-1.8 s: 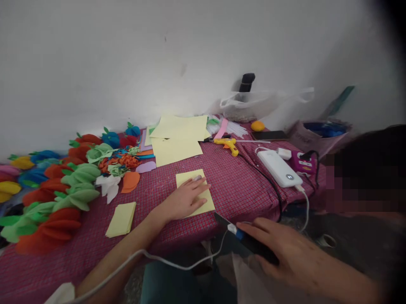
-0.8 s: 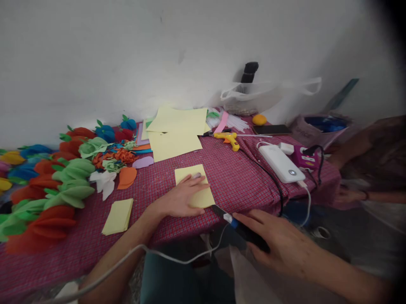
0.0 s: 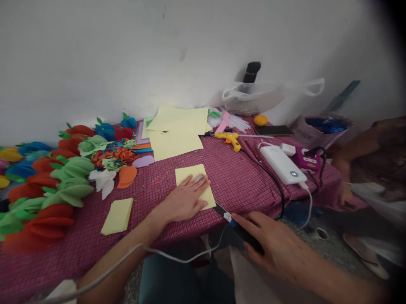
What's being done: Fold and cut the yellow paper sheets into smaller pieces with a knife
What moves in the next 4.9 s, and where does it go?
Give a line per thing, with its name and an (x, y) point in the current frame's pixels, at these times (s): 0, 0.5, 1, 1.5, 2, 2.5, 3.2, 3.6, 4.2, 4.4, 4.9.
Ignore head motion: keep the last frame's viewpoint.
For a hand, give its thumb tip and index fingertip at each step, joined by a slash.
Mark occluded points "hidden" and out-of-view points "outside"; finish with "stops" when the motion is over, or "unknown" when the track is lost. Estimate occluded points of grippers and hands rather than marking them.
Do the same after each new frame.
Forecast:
black and blue utility knife: (240, 229) (233, 220) (231, 215) (234, 209) (231, 202) (230, 202) (227, 195) (227, 194) (221, 193) (219, 192) (221, 188)
right hand: (250, 242)/(231, 215) (245, 231)/(226, 209) (240, 224)/(224, 203) (244, 219)/(228, 200) (239, 211)/(225, 193) (239, 210)/(226, 193) (236, 202)/(224, 187) (236, 201)/(224, 186) (231, 200)/(220, 185) (226, 197)/(216, 183) (229, 194)/(219, 180)

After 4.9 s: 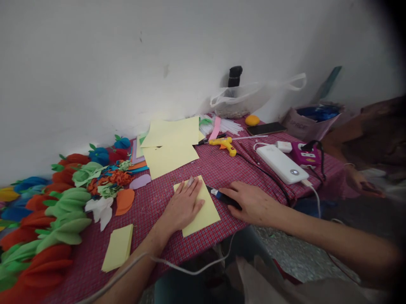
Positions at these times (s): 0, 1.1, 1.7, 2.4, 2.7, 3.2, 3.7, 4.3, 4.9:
black and blue utility knife: (223, 198) (219, 189) (217, 187) (215, 162) (226, 162) stops
pale yellow paper sheet: hidden hidden hidden (198, 204) (197, 205) (192, 190) (182, 188) (180, 183) (182, 180)
right hand: (231, 205)/(219, 191) (226, 196)/(217, 185) (224, 193)/(215, 181) (212, 168)/(209, 161) (196, 188)/(191, 178) (194, 170)/(198, 172) (188, 168)/(200, 171) (190, 164)/(191, 168) (192, 163)/(193, 164)

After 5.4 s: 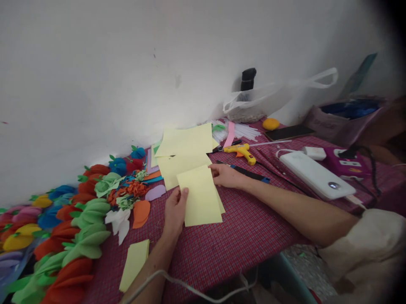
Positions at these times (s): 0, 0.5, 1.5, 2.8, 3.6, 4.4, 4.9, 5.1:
pale yellow paper sheet: (199, 196) (193, 194) (205, 199) (203, 199) (203, 199) (206, 198) (203, 211) (205, 216)
pale yellow paper sheet: (219, 203) (211, 174) (205, 175) stops
left hand: (188, 190)/(190, 186) (181, 188)/(182, 189) (191, 196)/(192, 186) (190, 195)/(191, 189) (188, 197)/(190, 195) (182, 197)/(190, 205) (194, 195)/(199, 203) (201, 201)/(201, 213)
right hand: (209, 183)/(203, 175) (216, 167)/(214, 158) (211, 181)/(203, 184) (211, 185)/(204, 186) (216, 183)/(206, 189) (210, 188)/(200, 177) (208, 200)/(196, 189) (209, 203)/(196, 194)

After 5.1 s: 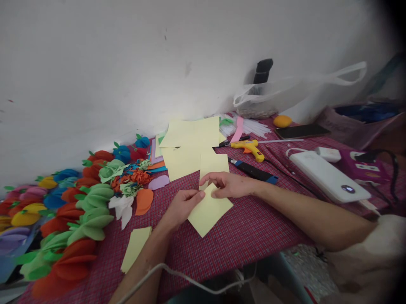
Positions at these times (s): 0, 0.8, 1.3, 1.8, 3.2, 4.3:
pale yellow paper sheet: (209, 209) (210, 212) (211, 210) (213, 211) (210, 181) (214, 188)
left hand: (206, 194)/(205, 205) (208, 193)/(207, 204) (207, 192)/(207, 204) (209, 193)/(209, 205) (203, 188)/(205, 195) (197, 187)/(199, 189)
right hand: (214, 197)/(201, 187) (207, 191)/(210, 196) (206, 190)/(211, 195) (207, 190)/(211, 193) (213, 165)/(215, 169) (214, 180)/(219, 184)

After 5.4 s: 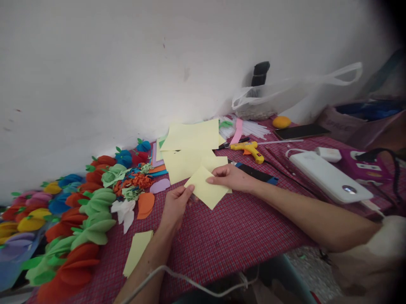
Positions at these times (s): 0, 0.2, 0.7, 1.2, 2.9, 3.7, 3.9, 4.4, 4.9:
pale yellow paper sheet: (207, 187) (209, 189) (211, 194) (210, 193) (199, 187) (203, 195) (202, 196) (205, 200) (203, 197)
left hand: (195, 186)/(196, 196) (197, 187)/(197, 198) (199, 190)/(200, 202) (202, 191)/(202, 199) (194, 185)/(196, 179) (198, 188)/(200, 181) (198, 188)/(200, 182) (200, 189)/(203, 187) (199, 189)/(200, 184)
right hand: (208, 179)/(212, 185) (211, 170)/(213, 183) (211, 174)/(213, 182) (211, 175)/(214, 178) (205, 194)/(210, 197) (205, 184)/(214, 191) (206, 184)/(216, 189) (208, 177)/(216, 184) (206, 186)/(220, 190)

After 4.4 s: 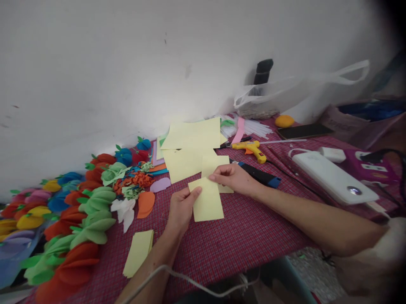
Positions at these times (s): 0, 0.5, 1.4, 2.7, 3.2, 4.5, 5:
pale yellow paper sheet: (206, 199) (204, 197) (195, 191) (211, 230) (212, 242) (212, 230) (201, 214)
left hand: (202, 189)/(205, 186) (200, 189)/(201, 183) (189, 183)/(190, 178) (204, 202)/(206, 199) (218, 222)/(212, 234) (209, 213)/(202, 226) (170, 182)/(173, 180)
right hand: (210, 177)/(218, 184) (208, 185)/(221, 190) (209, 200)/(218, 206) (222, 224)/(228, 222) (222, 231)/(228, 229) (220, 217)/(222, 218) (211, 204)/(215, 206)

